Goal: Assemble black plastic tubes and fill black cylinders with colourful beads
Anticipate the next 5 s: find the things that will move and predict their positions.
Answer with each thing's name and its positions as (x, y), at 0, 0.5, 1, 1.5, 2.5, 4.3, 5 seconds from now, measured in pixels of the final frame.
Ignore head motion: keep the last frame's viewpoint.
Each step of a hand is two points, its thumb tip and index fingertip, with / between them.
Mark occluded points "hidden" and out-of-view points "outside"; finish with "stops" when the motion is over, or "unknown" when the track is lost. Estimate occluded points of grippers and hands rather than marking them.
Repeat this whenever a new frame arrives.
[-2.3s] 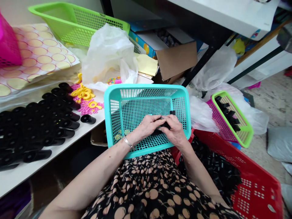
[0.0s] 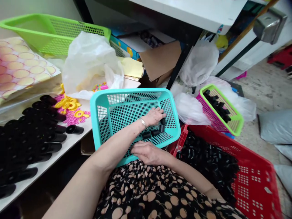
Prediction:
turquoise plastic basket: (136, 123) (129, 123) stops
black plastic tube piece: (162, 114) (149, 111) (143, 114) (143, 118) (142, 124) hidden hidden
black plastic tube piece: (162, 122) (158, 119) (163, 111) (154, 124) (153, 123) hidden hidden
black plastic tube piece: (146, 136) (146, 136) (146, 136) (144, 135) hidden (63, 172) (126, 137)
black plastic tube piece: (155, 133) (155, 133) (155, 133) (155, 133) (155, 133) (150, 132) (148, 131)
left hand: (159, 119)/(163, 119) (156, 119)/(154, 114) (150, 109)/(149, 108) (144, 137)/(145, 136) (147, 131)/(149, 128) (68, 156)/(78, 143) (127, 132)/(128, 131)
right hand: (134, 155)/(132, 160) (157, 120)/(158, 120) (162, 114)/(164, 108) (153, 126)/(155, 120) (153, 127)/(155, 119) (151, 133)/(150, 134) (149, 126)/(144, 125)

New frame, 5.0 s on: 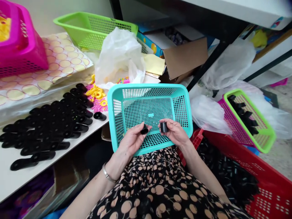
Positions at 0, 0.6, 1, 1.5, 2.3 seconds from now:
black plastic tube piece: (144, 130) (144, 134) (143, 135) (144, 137) (144, 138)
black plastic tube piece: (164, 127) (157, 129) (157, 131) (155, 134) (155, 136)
left hand: (144, 125)/(145, 124) (150, 126)/(148, 129) (145, 121)/(147, 130) stops
right hand: (167, 122)/(161, 122) (154, 135)/(154, 121) (154, 137)/(153, 128) (152, 140)/(151, 131) (153, 142)/(150, 134)

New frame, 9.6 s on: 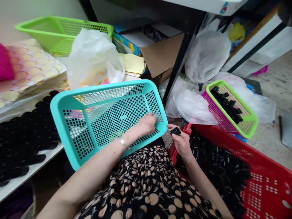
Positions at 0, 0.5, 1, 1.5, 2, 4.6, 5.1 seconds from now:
black plastic tube piece: (154, 117) (152, 119) (142, 127) (141, 121) (138, 117) hidden hidden
black plastic tube piece: (175, 131) (169, 119) (149, 119) (147, 115) (141, 119) hidden hidden
black plastic tube: hidden hidden hidden hidden hidden (41, 172) (56, 149)
left hand: (150, 126)/(155, 123) (152, 119)/(155, 113) (145, 118)/(145, 120) (145, 128)/(141, 109) (133, 108)/(133, 112) (47, 175)/(55, 160) (62, 150)/(57, 147)
right hand: (172, 134)/(169, 130) (167, 122)/(162, 116) (145, 125)/(146, 112) (146, 120)/(148, 108) (140, 125)/(142, 116) (107, 129)/(110, 122) (67, 135)/(61, 130)

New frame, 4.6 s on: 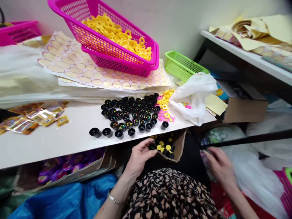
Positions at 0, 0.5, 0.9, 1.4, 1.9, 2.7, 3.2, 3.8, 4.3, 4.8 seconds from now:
small pink scoop: (188, 107) (188, 107) (189, 104) (188, 103) (186, 102) (182, 101) (164, 118) (174, 109) (187, 104) (198, 102)
black plastic tube: (152, 146) (157, 134) (155, 126) stops
left hand: (156, 151)/(153, 141) (160, 137)/(156, 132) (156, 131)/(153, 126) (156, 136)/(155, 128) (154, 138)/(155, 130) (152, 144)/(154, 137) (151, 144)/(152, 141) (150, 144)/(152, 140) (170, 141)/(176, 133) (183, 111)/(187, 112)
right hand: (199, 146)/(200, 141) (162, 127)/(161, 122) (190, 108)/(186, 106) (187, 105)/(183, 102) (189, 103)/(186, 104) (181, 104)/(180, 100) (166, 119)/(164, 121) (174, 109)/(171, 110) (188, 104)/(185, 105) (197, 103)/(196, 103)

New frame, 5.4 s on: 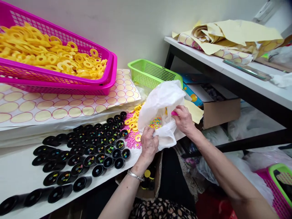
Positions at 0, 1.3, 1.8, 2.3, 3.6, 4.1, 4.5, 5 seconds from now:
white plastic bag of beads: (161, 113) (163, 116) (161, 119) hidden (168, 111) (167, 115) (165, 114) (162, 118)
small pink scoop: (174, 113) (156, 122) (138, 144) hidden (161, 120) (161, 120) (158, 120) (138, 144)
left hand: (154, 137)/(157, 134) (151, 134)/(152, 126) (151, 131)/(152, 132) unknown
right hand: (174, 114)/(172, 114) (156, 125)/(155, 124) (140, 147)/(139, 144) unknown

